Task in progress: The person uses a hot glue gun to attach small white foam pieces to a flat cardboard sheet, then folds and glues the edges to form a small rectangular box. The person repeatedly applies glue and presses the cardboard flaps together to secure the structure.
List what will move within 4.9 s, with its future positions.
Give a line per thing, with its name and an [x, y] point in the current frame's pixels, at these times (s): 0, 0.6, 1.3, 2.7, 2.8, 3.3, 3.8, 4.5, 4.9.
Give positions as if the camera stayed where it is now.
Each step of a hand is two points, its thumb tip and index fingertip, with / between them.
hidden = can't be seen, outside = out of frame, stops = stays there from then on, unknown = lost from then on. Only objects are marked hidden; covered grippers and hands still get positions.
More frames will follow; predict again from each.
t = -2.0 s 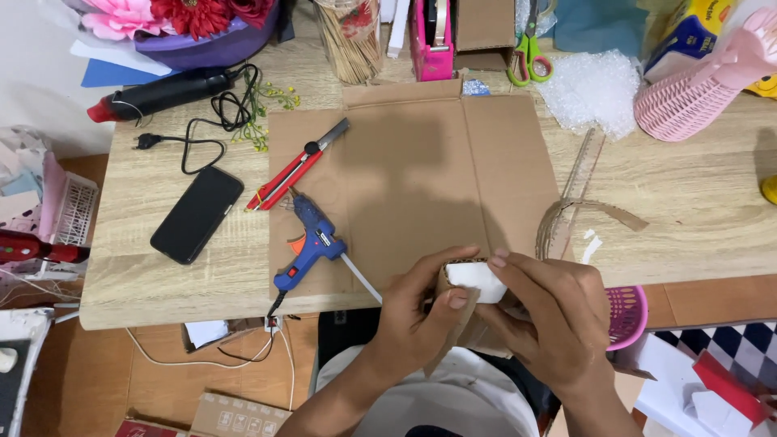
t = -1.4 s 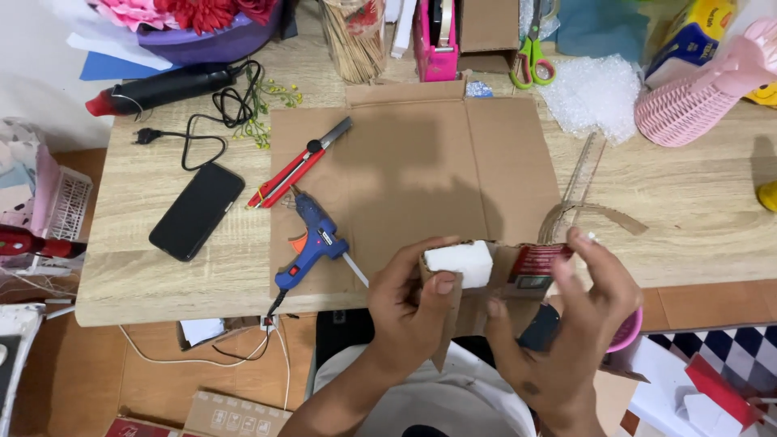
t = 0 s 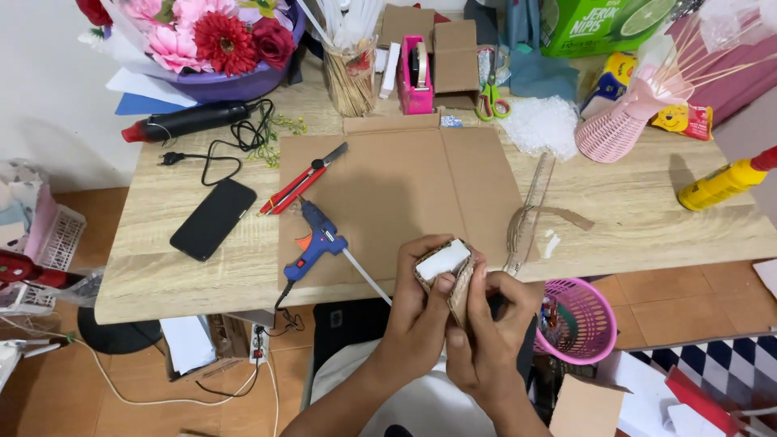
folded cardboard piece with red print: [459, 289] [457, 276] [424, 253] [428, 271] [430, 258] [427, 169] [444, 193] [442, 189] [451, 192]
small white foam block: [443, 261] [431, 217] [403, 194] hidden hidden hidden [440, 142] [420, 148] [423, 136]
left hand: [447, 274]/[450, 242] [415, 233]/[407, 187] [371, 203]/[395, 198] [414, 202]/[411, 185] [419, 190]/[410, 175] [429, 148]/[425, 154] [422, 185]/[421, 177] [434, 157]/[387, 156] [425, 130]/[408, 124]
right hand: [460, 325]/[481, 261] [462, 288]/[474, 228] [432, 311]/[424, 275] [421, 323]/[421, 317] [422, 312]/[422, 307] [449, 117]/[459, 80] [459, 135]/[430, 110] [452, 147]/[427, 128] [470, 153]/[451, 140]

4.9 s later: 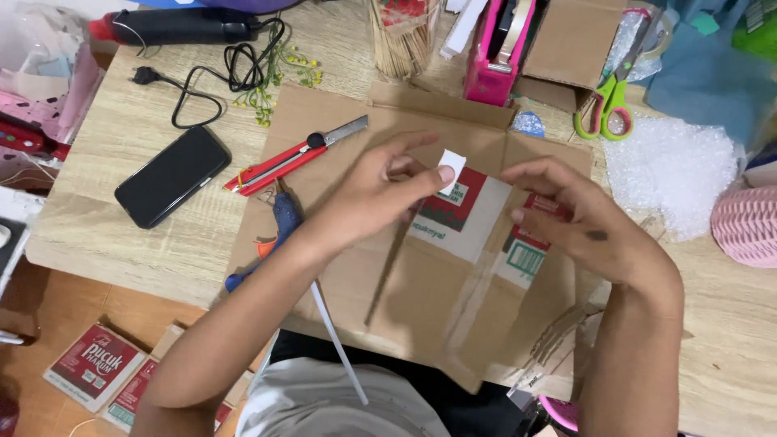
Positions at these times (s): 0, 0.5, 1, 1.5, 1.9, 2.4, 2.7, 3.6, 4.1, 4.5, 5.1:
folded cardboard piece with red print: [461, 267] [481, 140] [432, 187] [408, 183] stops
small white foam block: [450, 170] [382, 174] [423, 275] [411, 270] [420, 270] stops
blue hot glue gun: [282, 227] [282, 227] [282, 227] [278, 232] [274, 294] [361, 282] [349, 296] [338, 296] [322, 289] [325, 290] [358, 296]
left hand: [449, 174]/[441, 136] [379, 175]/[361, 125] [367, 274]/[356, 256] [272, 261]/[254, 220] [284, 302]/[275, 286] [369, 300]/[343, 276] [363, 298]/[321, 296] [356, 299]/[303, 298] [343, 291]/[285, 296] [341, 289]/[304, 298] [374, 302]/[328, 308]
right hand: [515, 215]/[496, 182] [652, 149]/[662, 143] [433, 285]/[413, 273] [415, 291]/[404, 267] [422, 286]/[421, 268] [432, 292]/[426, 271] [423, 289]/[420, 267] stops

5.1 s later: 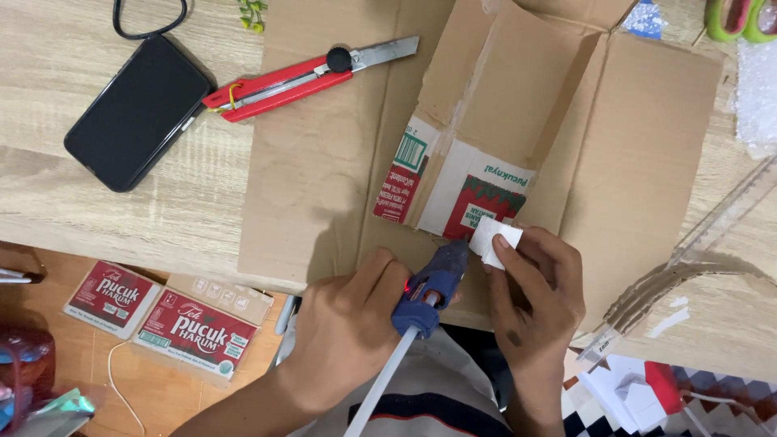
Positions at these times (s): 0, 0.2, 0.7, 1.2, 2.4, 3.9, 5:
folded cardboard piece with red print: [488, 125] [487, 125] [506, 126] [493, 121] [501, 122] outside outside
small white foam block: [495, 242] [495, 242] [496, 241] [495, 242] [493, 238] outside outside
blue hot glue gun: [431, 289] [414, 282] [423, 291] [431, 277] [429, 260] [329, 181] [329, 181]
left hand: [450, 293]/[392, 301] [439, 285]/[377, 296] [436, 292]/[390, 294] [459, 289]/[394, 291] [457, 274]/[392, 281] outside outside
right hand: [495, 261]/[498, 239] [496, 262]/[499, 242] [499, 261]/[500, 239] [498, 260]/[499, 239] [499, 260]/[495, 239] outside outside

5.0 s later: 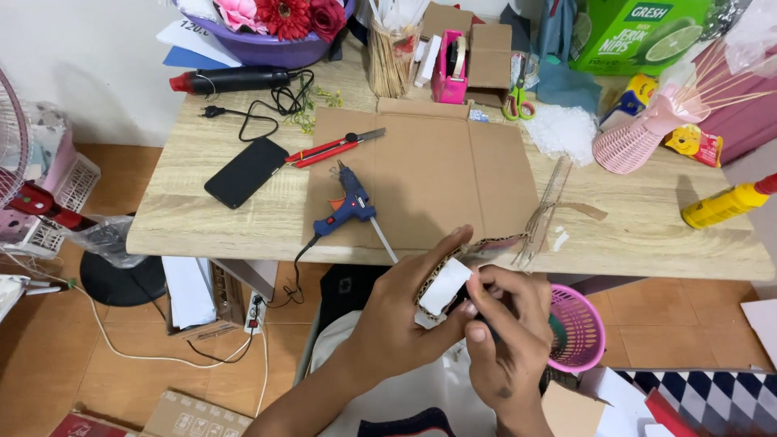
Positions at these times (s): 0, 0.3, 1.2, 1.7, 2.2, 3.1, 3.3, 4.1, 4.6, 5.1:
folded cardboard piece with red print: [461, 277] [464, 275] [456, 318] [449, 300] [457, 292] [478, 234] [479, 228] [468, 151] [455, 176] [447, 174]
small white foam block: [444, 286] [423, 248] [443, 262] [437, 231] [438, 251] [456, 194] [448, 188] [439, 186] [445, 222] [446, 221]
blue hot glue gun: [350, 203] [350, 203] [350, 203] [350, 203] [350, 203] [350, 203] [346, 204] [313, 227] [408, 282] [408, 267]
left hand: [470, 302]/[463, 231] [447, 258]/[455, 227] [458, 265]/[463, 264] [428, 217]/[433, 211] [457, 269]/[451, 242] [394, 179]/[395, 200] [360, 189]/[348, 158] [341, 209]/[337, 201] [402, 254]/[401, 241] [419, 246]/[398, 240]
right hand: [478, 323]/[471, 275] [462, 317]/[465, 282] [473, 268]/[476, 261] [482, 233]/[472, 210] [466, 270]/[465, 252] [479, 195]/[491, 215] [470, 180]/[459, 173] [452, 176]/[437, 164] [446, 234]/[445, 229] [449, 232]/[447, 230]

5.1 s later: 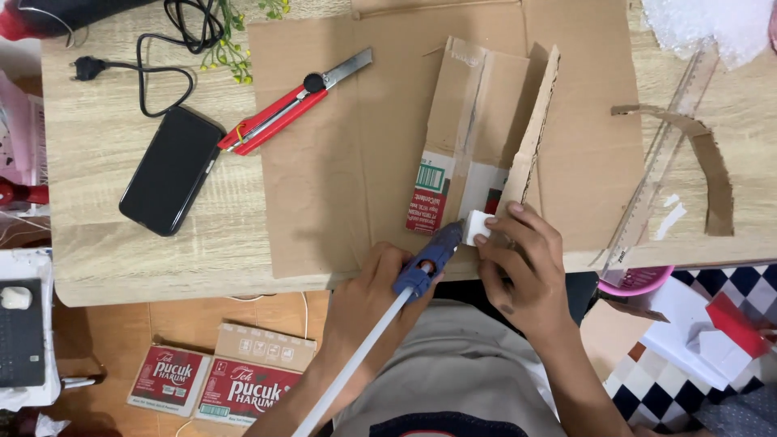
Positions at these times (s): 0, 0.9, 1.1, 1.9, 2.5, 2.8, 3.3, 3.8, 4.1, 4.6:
folded cardboard piece with red print: [481, 143] [481, 144] [481, 142] [484, 143] [484, 143] [482, 144] [484, 144] [483, 152] [527, 207] [519, 394]
small white foam block: [480, 227] [478, 227] [477, 226] [479, 226] [478, 226] [478, 225] [478, 223] [483, 228] [555, 273] [533, 431]
blue hot glue gun: [429, 261] [421, 271] [427, 237] [420, 238] [417, 229] [419, 232] [423, 229] [343, 185] [344, 191] [337, 246]
left hand: [438, 277]/[406, 270] [425, 280]/[399, 273] [431, 249]/[397, 246] [433, 246]/[385, 250] [427, 242]/[378, 245] [426, 255]/[382, 241] [432, 251]/[392, 223] [342, 209]/[327, 186] [331, 228]/[324, 170] outside/[486, 395]
right hand: [484, 244]/[480, 245] [479, 240]/[480, 244] [480, 242]/[482, 247] [484, 241]/[482, 245] [482, 243]/[479, 242] [480, 241]/[474, 239] [481, 242]/[474, 237] [485, 243]/[483, 243] [563, 293]/[566, 292] outside

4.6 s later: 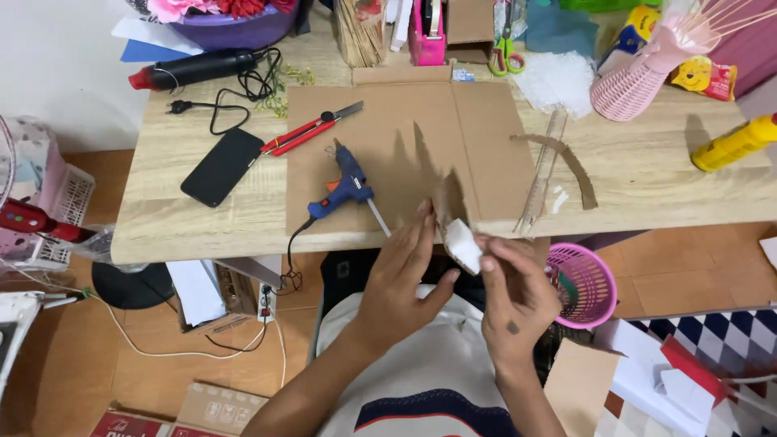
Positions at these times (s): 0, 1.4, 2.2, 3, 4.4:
folded cardboard piece with red print: [452, 218] [449, 271] [446, 267] [461, 273] [457, 187]
small white foam block: [463, 244] [425, 270] [436, 225] [444, 264] [412, 148]
blue hot glue gun: [346, 183] [346, 183] [346, 183] [346, 183] [365, 170]
left hand: [455, 269]/[433, 218] [443, 307]/[421, 245] [445, 267]/[436, 211] [443, 298]/[446, 232] [371, 183]/[361, 189]
right hand: [483, 259]/[490, 244] [468, 255]/[496, 208] [454, 242]/[447, 250] [460, 285]/[468, 246] [416, 158]/[408, 134]

